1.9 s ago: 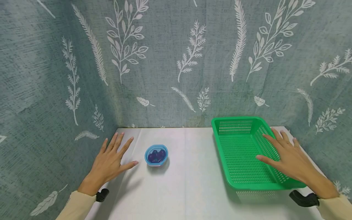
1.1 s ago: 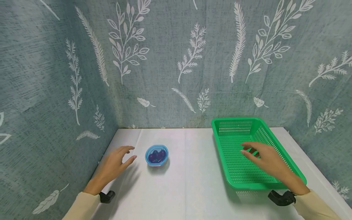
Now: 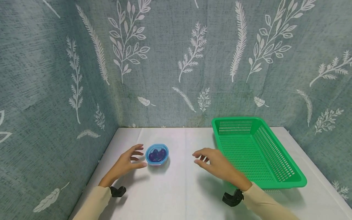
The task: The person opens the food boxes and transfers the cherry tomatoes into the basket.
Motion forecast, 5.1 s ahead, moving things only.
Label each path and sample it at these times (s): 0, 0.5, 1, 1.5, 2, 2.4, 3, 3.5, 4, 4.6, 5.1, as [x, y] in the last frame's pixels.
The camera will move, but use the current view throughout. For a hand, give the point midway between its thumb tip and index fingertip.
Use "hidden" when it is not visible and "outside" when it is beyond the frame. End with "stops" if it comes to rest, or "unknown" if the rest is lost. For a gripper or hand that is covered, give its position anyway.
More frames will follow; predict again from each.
left hand: [142, 153] [145, 153] [148, 154] stops
right hand: [189, 159] [172, 163] [162, 162] [159, 164] [157, 164] [156, 164] [156, 162] [156, 158] [156, 163] [160, 162] [160, 164]

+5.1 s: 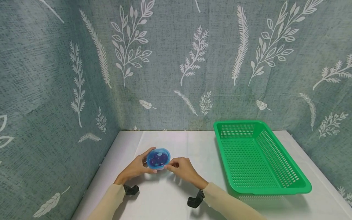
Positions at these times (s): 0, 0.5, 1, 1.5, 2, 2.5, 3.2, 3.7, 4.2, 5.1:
blue plastic lid: [158, 159] [158, 159] [159, 159] [168, 152] [180, 149] [186, 149] [190, 152] stops
right hand: [161, 167] [160, 166] [161, 165] [171, 161] [181, 158] [186, 157] [190, 158] [191, 159] [187, 158] [161, 158]

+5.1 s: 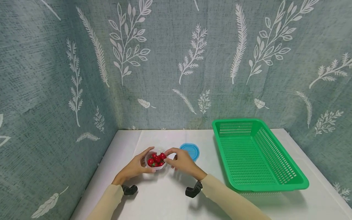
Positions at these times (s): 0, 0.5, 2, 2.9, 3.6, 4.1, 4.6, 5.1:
red cherry tomato: [163, 156] [163, 158] [162, 159] [163, 159] [163, 158] [163, 157] [167, 152] [178, 144]
right hand: [160, 157] [155, 159] [155, 163] [155, 164] [155, 163] [157, 158] [162, 153] [172, 146]

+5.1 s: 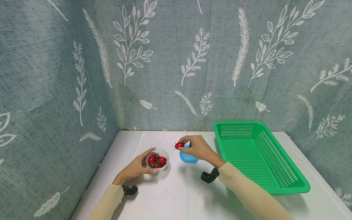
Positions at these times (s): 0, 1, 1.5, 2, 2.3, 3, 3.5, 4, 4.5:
red cherry tomato: [179, 145] [208, 136] [222, 133] [232, 133] [233, 136] [233, 149] stops
right hand: [174, 147] [203, 136] [215, 134] [225, 133] [228, 136] [229, 138] [220, 135] [202, 136] [185, 140]

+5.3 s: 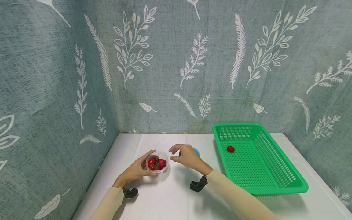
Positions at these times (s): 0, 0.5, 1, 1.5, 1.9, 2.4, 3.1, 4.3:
red cherry tomato: [162, 163] [162, 163] [163, 163] [162, 164] [161, 164] [161, 164] [161, 163] [177, 148]
right hand: [166, 154] [159, 160] [157, 162] [155, 164] [155, 166] [154, 167] [155, 165] [171, 148]

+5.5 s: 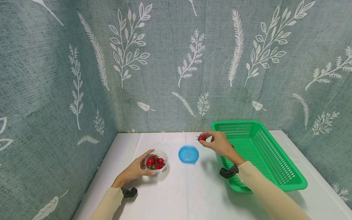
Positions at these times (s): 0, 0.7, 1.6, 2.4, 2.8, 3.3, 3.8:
red cherry tomato: [202, 139] [218, 137] [234, 136] [239, 140] [240, 142] [244, 158] [244, 158]
right hand: [195, 140] [211, 137] [227, 136] [231, 141] [232, 144] [233, 143] [226, 140]

